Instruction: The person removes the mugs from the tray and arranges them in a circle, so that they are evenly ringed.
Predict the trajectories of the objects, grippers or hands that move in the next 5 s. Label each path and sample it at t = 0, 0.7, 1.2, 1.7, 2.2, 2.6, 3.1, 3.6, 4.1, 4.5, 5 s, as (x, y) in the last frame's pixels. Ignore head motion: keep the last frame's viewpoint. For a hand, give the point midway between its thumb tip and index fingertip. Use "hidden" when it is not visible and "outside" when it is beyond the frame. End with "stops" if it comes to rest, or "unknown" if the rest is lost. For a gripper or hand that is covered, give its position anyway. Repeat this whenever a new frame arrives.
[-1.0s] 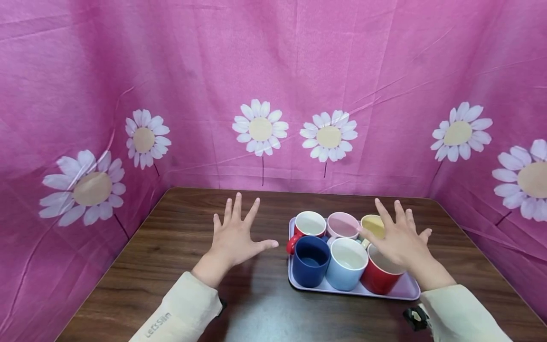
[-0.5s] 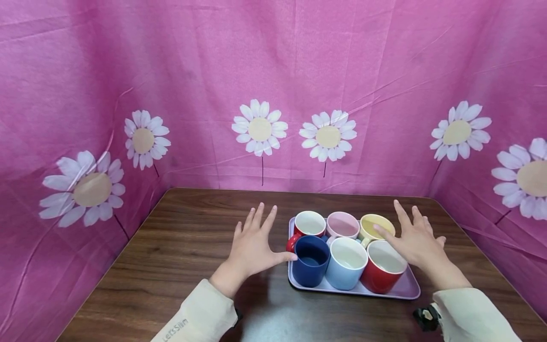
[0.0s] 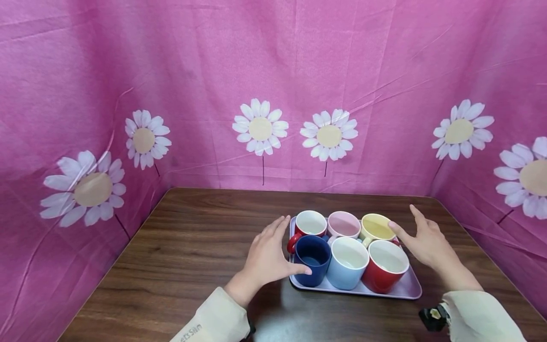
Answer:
dark blue mug: (312, 260) (312, 260) (312, 260) (312, 259) (313, 260) (312, 258) (313, 251) (307, 250) (288, 251) (263, 246) (251, 237)
left hand: (306, 244) (313, 253) (317, 256) (319, 257) (320, 257) (319, 256) (320, 248) (314, 247) (294, 249) (269, 244) (254, 234)
right hand: (413, 216) (426, 235) (421, 249) (418, 255) (416, 260) stops

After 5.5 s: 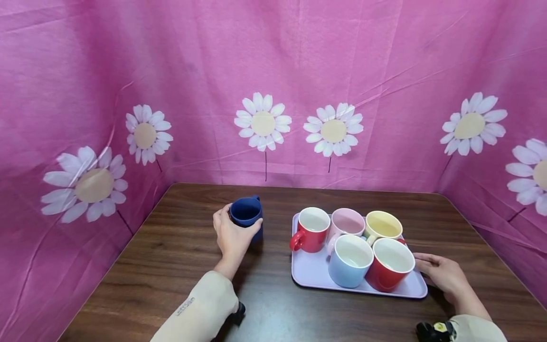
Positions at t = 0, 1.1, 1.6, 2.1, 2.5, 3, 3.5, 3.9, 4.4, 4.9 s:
dark blue mug: (247, 219) (239, 202) (238, 204) stops
left hand: (251, 214) (241, 195) (241, 200) (242, 201) (241, 203) (242, 209) (257, 217) (277, 227) (307, 242) (337, 256)

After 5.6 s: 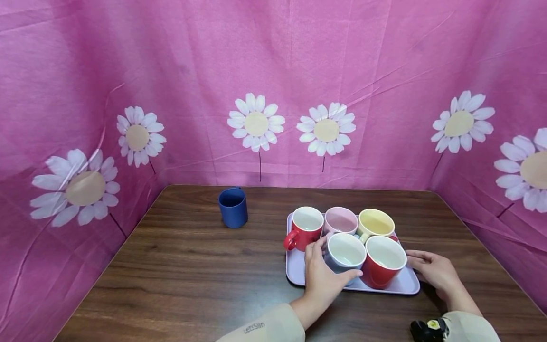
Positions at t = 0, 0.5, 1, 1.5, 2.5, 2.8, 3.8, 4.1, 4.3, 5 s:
light blue mug: (345, 257) (346, 257) (345, 259) (343, 252) (311, 237) (294, 233) (234, 239) (219, 243) (211, 243) (199, 227)
left hand: (351, 254) (353, 254) (353, 254) (350, 249) (317, 234) (299, 229) (234, 236) (219, 239) (210, 239) (197, 224)

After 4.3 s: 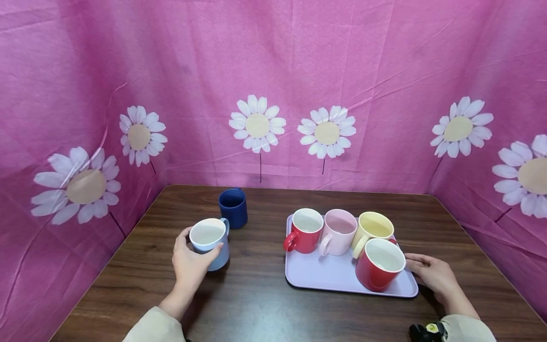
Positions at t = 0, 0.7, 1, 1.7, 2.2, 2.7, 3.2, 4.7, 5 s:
light blue mug: (210, 243) (199, 227) (198, 218) (202, 215) (204, 216) stops
left hand: (210, 239) (197, 224) (197, 215) (202, 212) (205, 212) (207, 213) (206, 213) (258, 222) (279, 221)

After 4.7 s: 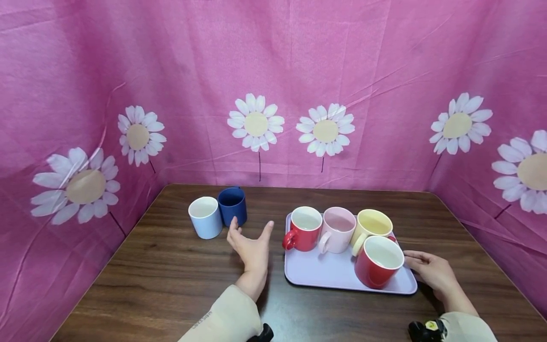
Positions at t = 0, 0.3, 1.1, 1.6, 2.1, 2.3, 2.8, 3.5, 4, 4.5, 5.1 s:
red mug with white interior: (379, 261) (379, 261) (379, 261) (379, 261) (379, 261) (380, 262) (380, 261) (377, 260) (372, 243) (347, 214) (292, 200)
left hand: (257, 221) (278, 219) (345, 239) (372, 251) (387, 259) (389, 258) (393, 259) (391, 256) (385, 237) (358, 206) (300, 192)

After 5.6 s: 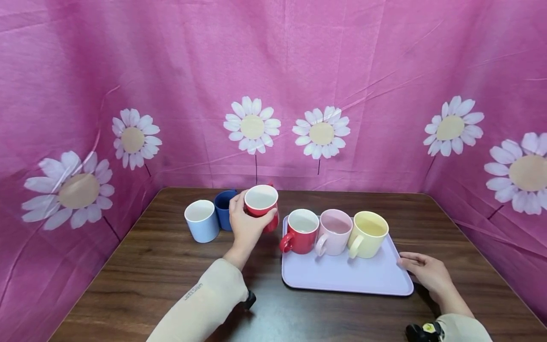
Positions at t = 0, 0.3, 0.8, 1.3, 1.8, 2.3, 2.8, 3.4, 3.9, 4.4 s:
red mug with white interior: (262, 207) (257, 215) (257, 218) (256, 217) stops
left hand: (268, 200) (263, 208) (263, 213) (261, 213) (258, 211) (258, 209) (257, 210) (260, 223) (277, 232) (289, 234)

